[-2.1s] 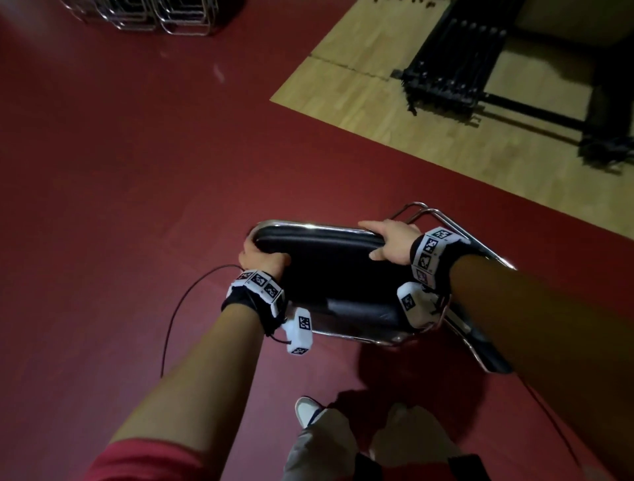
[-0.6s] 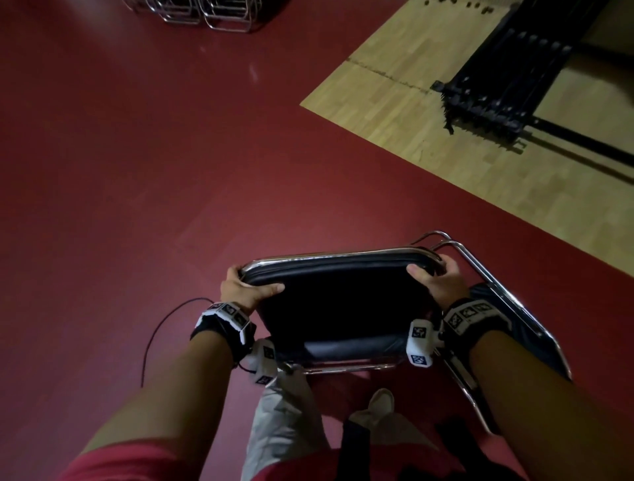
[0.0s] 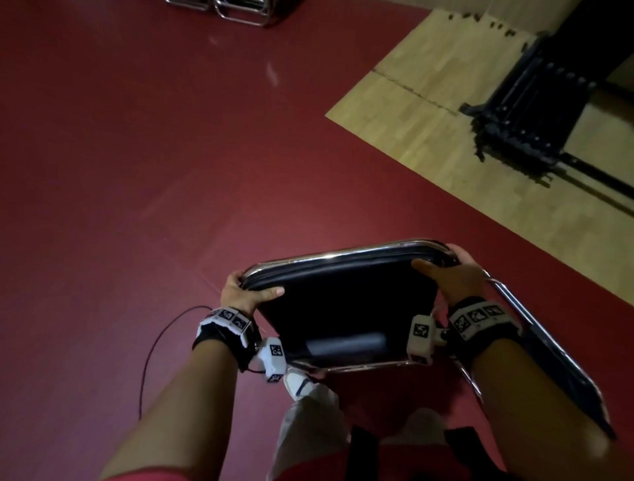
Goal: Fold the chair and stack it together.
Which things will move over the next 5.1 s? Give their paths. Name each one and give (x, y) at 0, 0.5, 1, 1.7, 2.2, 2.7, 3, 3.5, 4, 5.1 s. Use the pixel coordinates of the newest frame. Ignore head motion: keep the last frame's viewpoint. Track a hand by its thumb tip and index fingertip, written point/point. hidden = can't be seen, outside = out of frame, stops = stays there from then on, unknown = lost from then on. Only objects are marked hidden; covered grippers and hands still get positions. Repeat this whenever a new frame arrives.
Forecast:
black padded folding chair with chrome frame: (347, 303) (201, 157) (73, 17) outside outside outside outside outside outside outside
left hand: (284, 292)/(257, 277) (130, 168)/(93, 157) outside outside outside outside outside outside outside outside
right hand: (419, 265)/(438, 257) (265, 109)/(291, 93) outside outside outside outside outside outside outside outside

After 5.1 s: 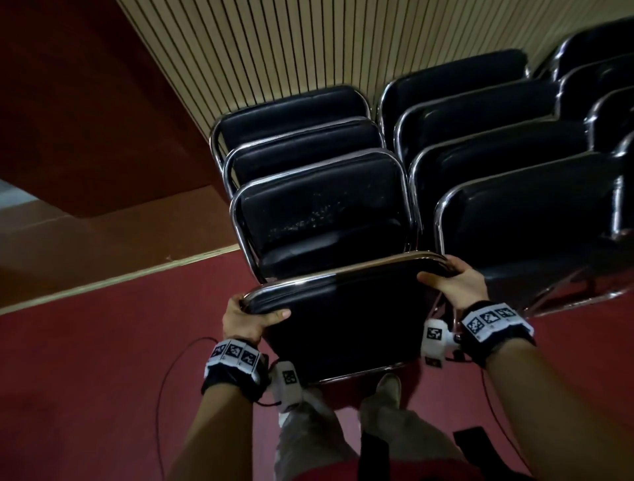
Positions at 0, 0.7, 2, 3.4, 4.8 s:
black padded folding chair with chrome frame: (349, 317) (339, 284) (336, 278) hidden hidden
left hand: (291, 313)/(255, 299) (288, 265)/(257, 259) (277, 257)/(244, 248) outside unknown
right hand: (417, 279)/(431, 268) (406, 239)/(426, 231) (390, 236)/(404, 229) unknown

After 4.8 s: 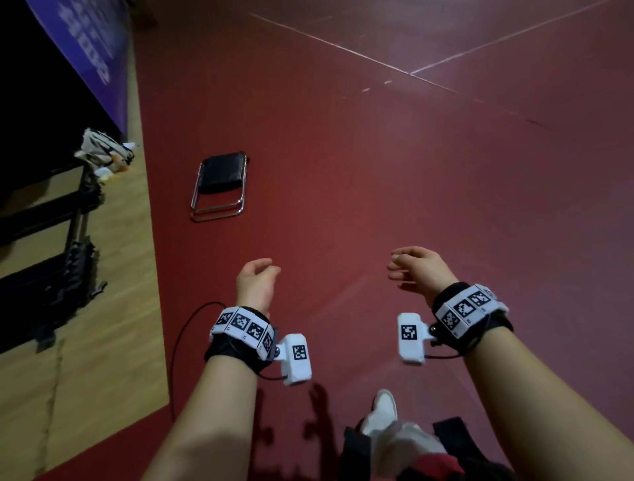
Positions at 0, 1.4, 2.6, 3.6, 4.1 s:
left hand: (277, 276)/(273, 269) (255, 65)/(257, 62) (214, 59)/(214, 56) (202, 94)/(200, 93) (217, 106)/(216, 107)
right hand: (396, 265)/(395, 262) (302, 55)/(297, 54) (237, 41)/(236, 42) (194, 83)/(194, 83) (197, 106)/(197, 107)

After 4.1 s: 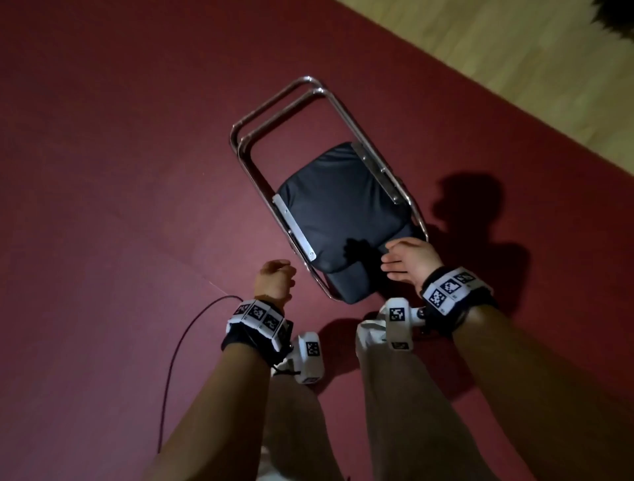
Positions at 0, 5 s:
black padded folding chair with chrome frame: (332, 193) (379, 153)
left hand: (289, 269)/(290, 261) (290, 202)/(290, 205)
right hand: (393, 248)/(387, 245) (569, 113)/(515, 137)

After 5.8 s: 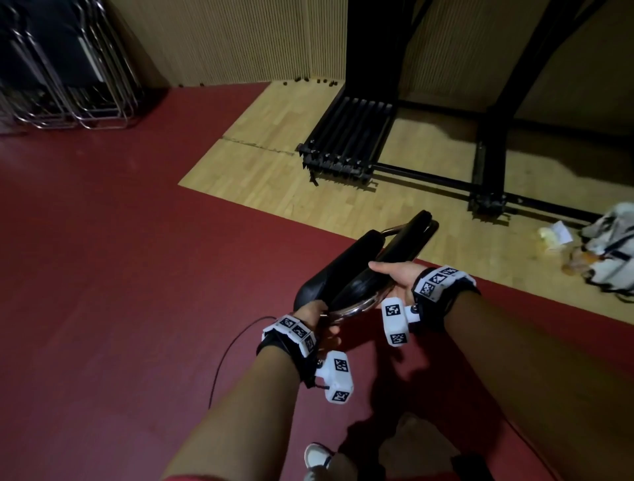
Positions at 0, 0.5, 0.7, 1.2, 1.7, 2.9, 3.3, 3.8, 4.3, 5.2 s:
black padded folding chair with chrome frame: (362, 276) (352, 251) (350, 246) (342, 243) (338, 240) (306, 213) (287, 211) (189, 177) (79, 104) outside
left hand: (328, 310)/(334, 323) (303, 241)/(306, 247) (304, 219)/(305, 220) (308, 225)/(295, 209) (291, 211)/(274, 218) (250, 208)/(247, 220) (231, 203)/(223, 227) (136, 175)/(125, 184) (13, 104)/outside outside
right hand: (366, 271)/(367, 286) (358, 240)/(372, 249) (357, 231)/(366, 240) (354, 214)/(359, 198) (364, 204)/(361, 186) (335, 171)/(349, 163) (311, 168)/(328, 159) (223, 138)/(245, 130) (109, 70)/(126, 62) outside/(2, 30)

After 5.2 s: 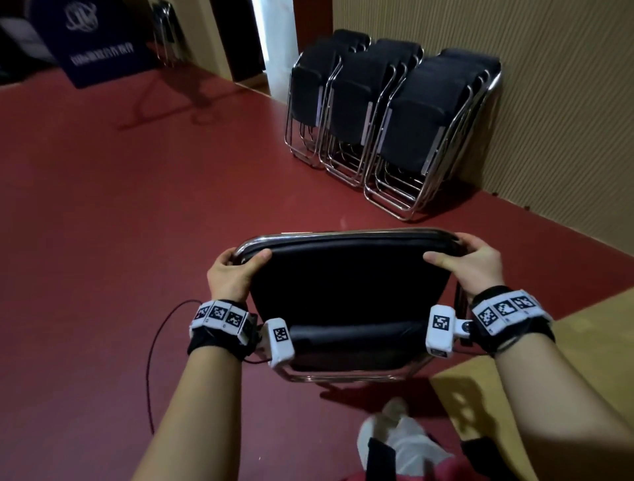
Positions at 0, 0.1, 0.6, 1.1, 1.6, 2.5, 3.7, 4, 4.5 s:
black padded folding chair with chrome frame: (352, 303) (344, 268) (312, 160) (287, 108) (297, 81) (316, 64) (332, 76) (335, 75) (341, 77)
left hand: (271, 255)/(247, 253) (271, 225)/(248, 226) (258, 147)/(246, 149) (249, 81)/(240, 90) (269, 67)/(262, 67) (307, 50)/(305, 47) (326, 63)/(324, 66) (331, 58)/(327, 70) (337, 62)/(332, 68)
right hand: (425, 260)/(446, 243) (409, 229)/(429, 214) (351, 122)/(367, 116) (324, 90)/(335, 85) (325, 69)/(336, 64) (339, 66)/(346, 63) (355, 75)/(368, 79) (358, 74)/(371, 77) (365, 70)/(377, 77)

